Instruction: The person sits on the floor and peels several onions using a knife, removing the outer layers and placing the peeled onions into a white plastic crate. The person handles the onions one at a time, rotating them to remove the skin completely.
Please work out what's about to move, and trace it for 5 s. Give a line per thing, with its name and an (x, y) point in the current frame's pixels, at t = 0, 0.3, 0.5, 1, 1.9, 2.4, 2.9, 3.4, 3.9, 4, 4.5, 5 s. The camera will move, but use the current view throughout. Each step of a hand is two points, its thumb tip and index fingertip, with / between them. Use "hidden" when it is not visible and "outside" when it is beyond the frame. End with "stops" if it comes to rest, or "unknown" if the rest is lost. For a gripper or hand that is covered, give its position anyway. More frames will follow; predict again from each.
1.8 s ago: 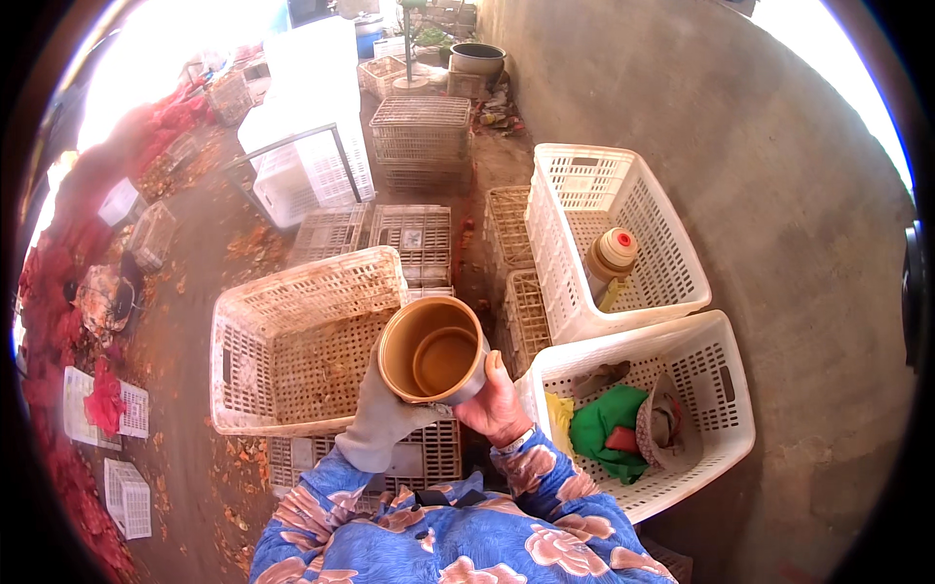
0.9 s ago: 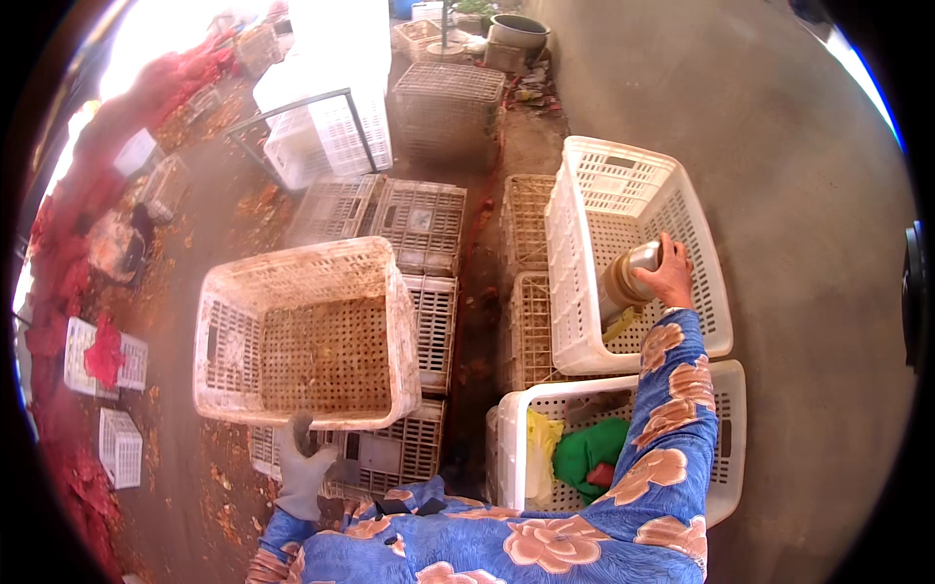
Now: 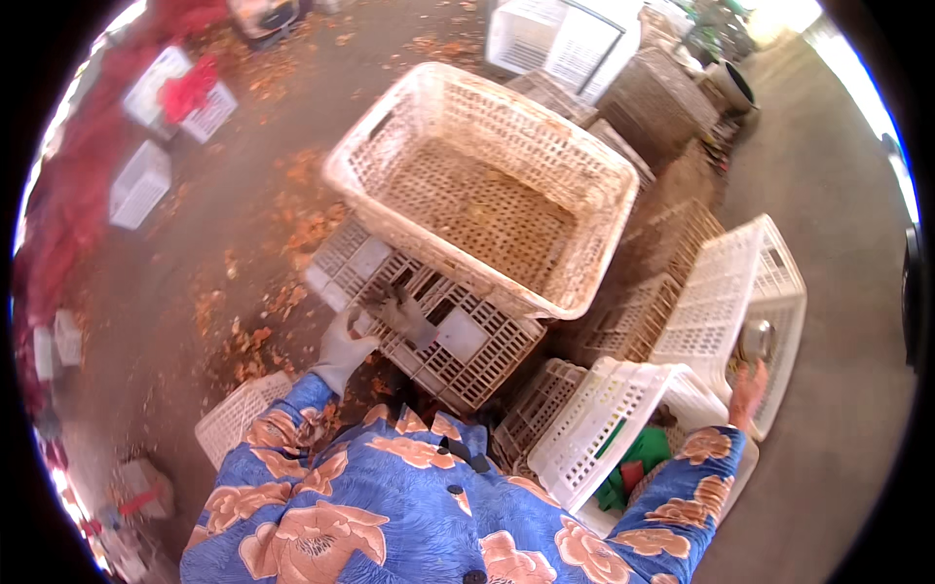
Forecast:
left hand: (372, 340)/(355, 311) (393, 344)/(383, 310) (405, 339)/(397, 300) (409, 341)/(416, 306) (254, 300)/(257, 290) (207, 222)/(211, 216) (217, 133)/(223, 126) (255, 50)/(261, 50) (307, 0)/(309, 2) outside outside outside
right hand: (744, 366)/(758, 360) (697, 411)/(711, 402) (695, 419)/(709, 411) (685, 410)/(695, 400) (300, 276)/(306, 265) (224, 217)/(219, 216) (232, 129)/(232, 126) (268, 53)/(273, 55) (309, 6)/(313, 7) outside outside outside

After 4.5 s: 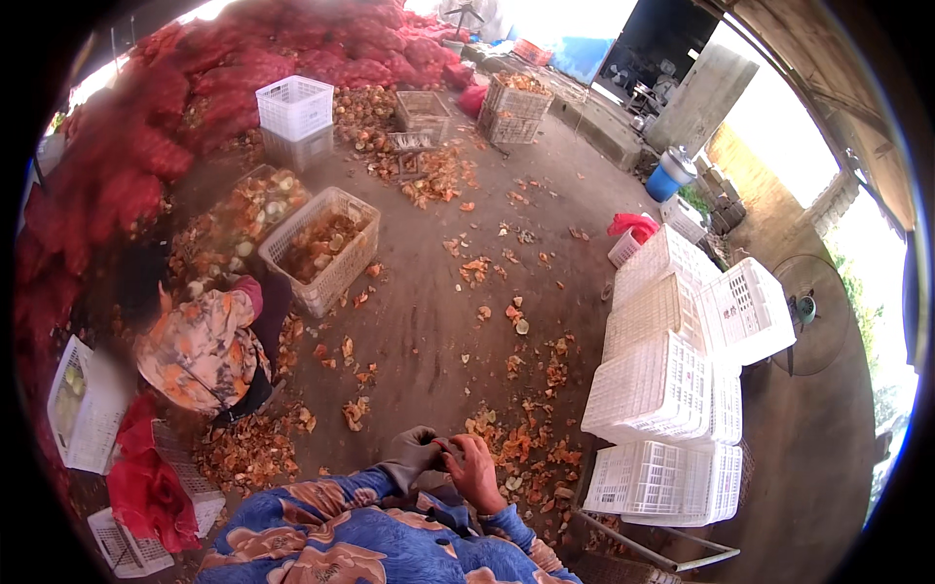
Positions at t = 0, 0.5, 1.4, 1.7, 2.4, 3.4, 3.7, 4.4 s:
left hand: (442, 439)/(442, 441) (478, 300)/(472, 302) (486, 166)/(483, 165) (483, 142)/(481, 142) (477, 102)/(476, 102) (447, 84)/(446, 85) (440, 100)/(435, 101) (446, 126)/(447, 127)
right hand: (446, 455)/(451, 439) (472, 329)/(473, 329) (473, 186)/(470, 186) (473, 143)/(460, 153) (464, 95)/(454, 98) (424, 99)/(421, 106) (440, 121)/(440, 128) (451, 153)/(452, 158)

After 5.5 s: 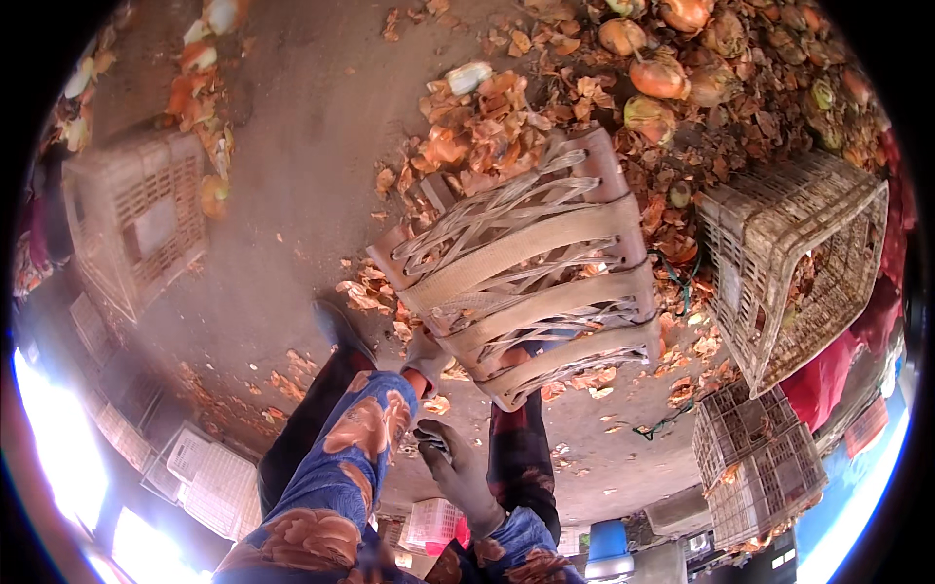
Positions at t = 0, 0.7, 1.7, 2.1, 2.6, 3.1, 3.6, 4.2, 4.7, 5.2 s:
folding stool with woven straps: (523, 270) (648, 332) (648, 332) (648, 332) (648, 332) hidden hidden hidden hidden hidden
large onion: hidden (430, 454) (676, 451) (645, 432) (801, 199) (832, 209) (815, 243) (844, 278) (845, 286) (855, 288)
left hand: (460, 343)/(433, 330) (452, 476)/(405, 409) (712, 496)/(638, 352) (670, 454)/(620, 348) (813, 247)/(782, 149) (830, 248)/(829, 179) unknown
right hand: (422, 448)/(423, 425) (532, 514)/(530, 494) (635, 542)/(619, 515) (693, 455)/(684, 429) (789, 256)/(747, 222) (869, 243)/(809, 199) (842, 293)/(818, 231) (865, 330)/(846, 262) (870, 339)/(852, 268) (876, 346)/(862, 269)

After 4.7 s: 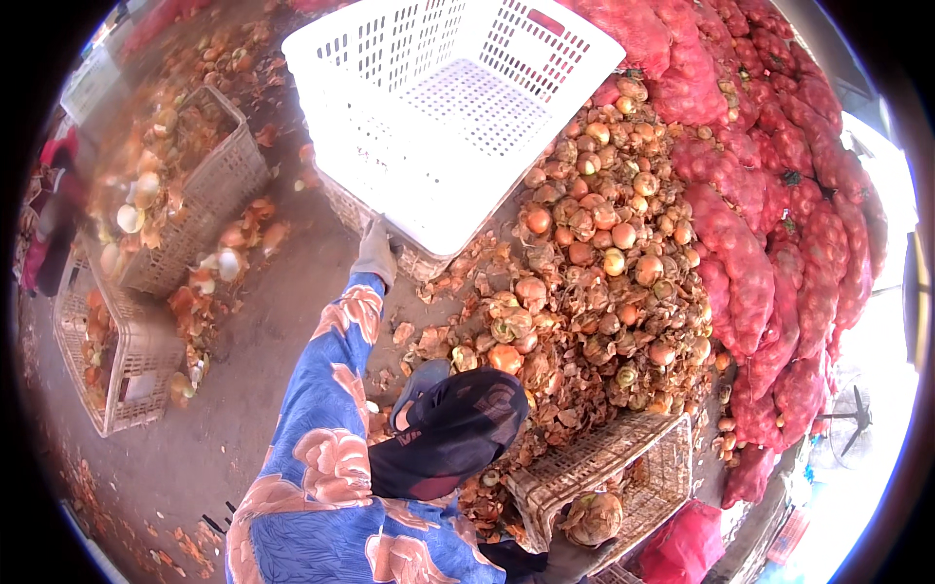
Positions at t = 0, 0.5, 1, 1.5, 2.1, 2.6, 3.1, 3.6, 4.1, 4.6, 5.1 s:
large onion: (592, 518) (591, 520) (583, 533) (571, 554) (583, 495) (601, 504) (617, 515) (636, 503) (653, 497) (648, 511) (640, 516)
curved knife: (594, 493) (594, 493) (594, 493) (594, 493) (594, 493) (583, 491) (639, 542) (629, 554) (637, 529) (619, 532) (605, 535)
white plastic crate: (446, 109) (415, 140) (417, 124) stops
dirty beige plastic crate: (402, 245) (402, 280) (436, 264) (456, 257) stops
left hand: (377, 217)/(383, 217) (316, 237)/(332, 232) (338, 296)/(344, 293) (539, 465)/(553, 451) (581, 501)/(593, 483) (602, 515)/(609, 490) (617, 525)/(633, 497) (626, 520)/(654, 483) (644, 515)/(666, 476) (640, 526)/(664, 493) (627, 527)/(657, 504)
right hand: (618, 539)/(603, 506) (616, 543)/(604, 506) (598, 557)/(592, 525) (583, 574)/(582, 541) (597, 508)/(595, 499) (558, 491)/(560, 488) (616, 558)/(635, 546) (605, 569)/(622, 556) (614, 543)/(620, 537) (605, 540)/(615, 537) (593, 541)/(606, 537)

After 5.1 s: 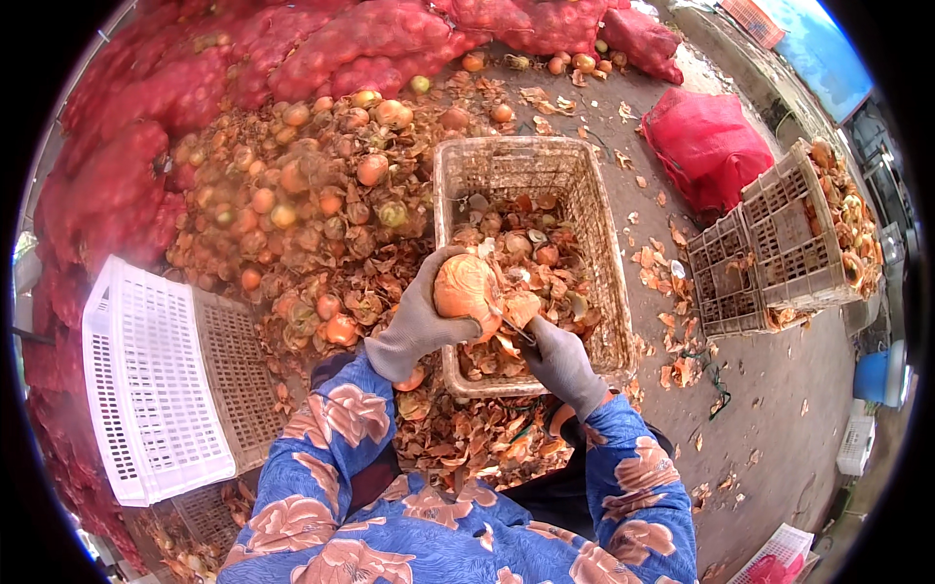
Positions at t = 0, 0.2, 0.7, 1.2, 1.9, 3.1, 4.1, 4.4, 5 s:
large onion: (467, 293) (473, 306) (470, 334) (472, 318) (472, 321) (477, 322) (493, 314) (505, 323) (511, 293)
curved knife: (519, 330) (521, 339) (520, 345) hidden hidden hidden (577, 268) (575, 264) (612, 256)
left hand: (469, 324)/(470, 254) (467, 330)/(479, 269) (455, 340)/(485, 300) (469, 325)/(477, 280) (464, 328)/(478, 290) (466, 332)/(483, 289) (491, 336)/(492, 275) (500, 348)/(507, 281) (501, 285)/(497, 258)
right hand: (523, 347)/(526, 328) (526, 350)/(528, 330) (526, 356)/(525, 337) (528, 348)/(525, 326) (530, 348)/(529, 326) (521, 343)/(525, 324) (546, 309)/(549, 294) (541, 302)/(539, 291) (570, 290)/(557, 293)

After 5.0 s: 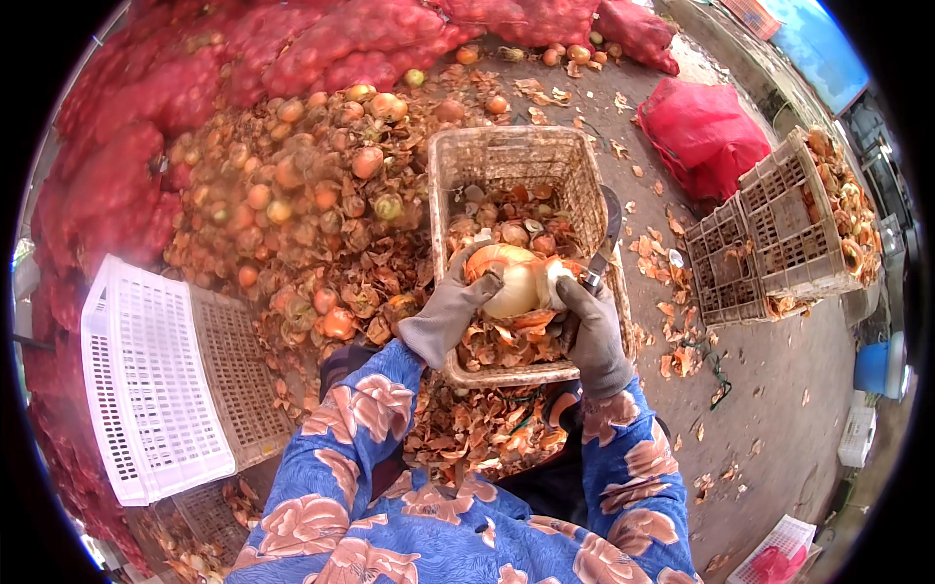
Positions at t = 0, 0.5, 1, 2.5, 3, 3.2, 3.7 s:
large onion: (505, 280) (512, 294) (491, 286) (476, 267) (477, 265) (449, 247) (484, 262)
curved knife: (606, 241) (614, 238) (691, 215) (512, 284) (522, 297) (528, 283) (546, 240)
left hand: (495, 272)/(491, 245) (514, 320)/(520, 265) (485, 288)/(498, 257) (498, 286)/(460, 237) (492, 278)/(459, 235) (456, 254)/(439, 220) (482, 275)/(466, 230)
right hand: (565, 275)/(552, 279) (584, 280)/(556, 264) (647, 247)/(638, 232) (516, 306)/(527, 296) (527, 311)/(535, 304) (542, 316)/(550, 309) (516, 280)/(517, 265)

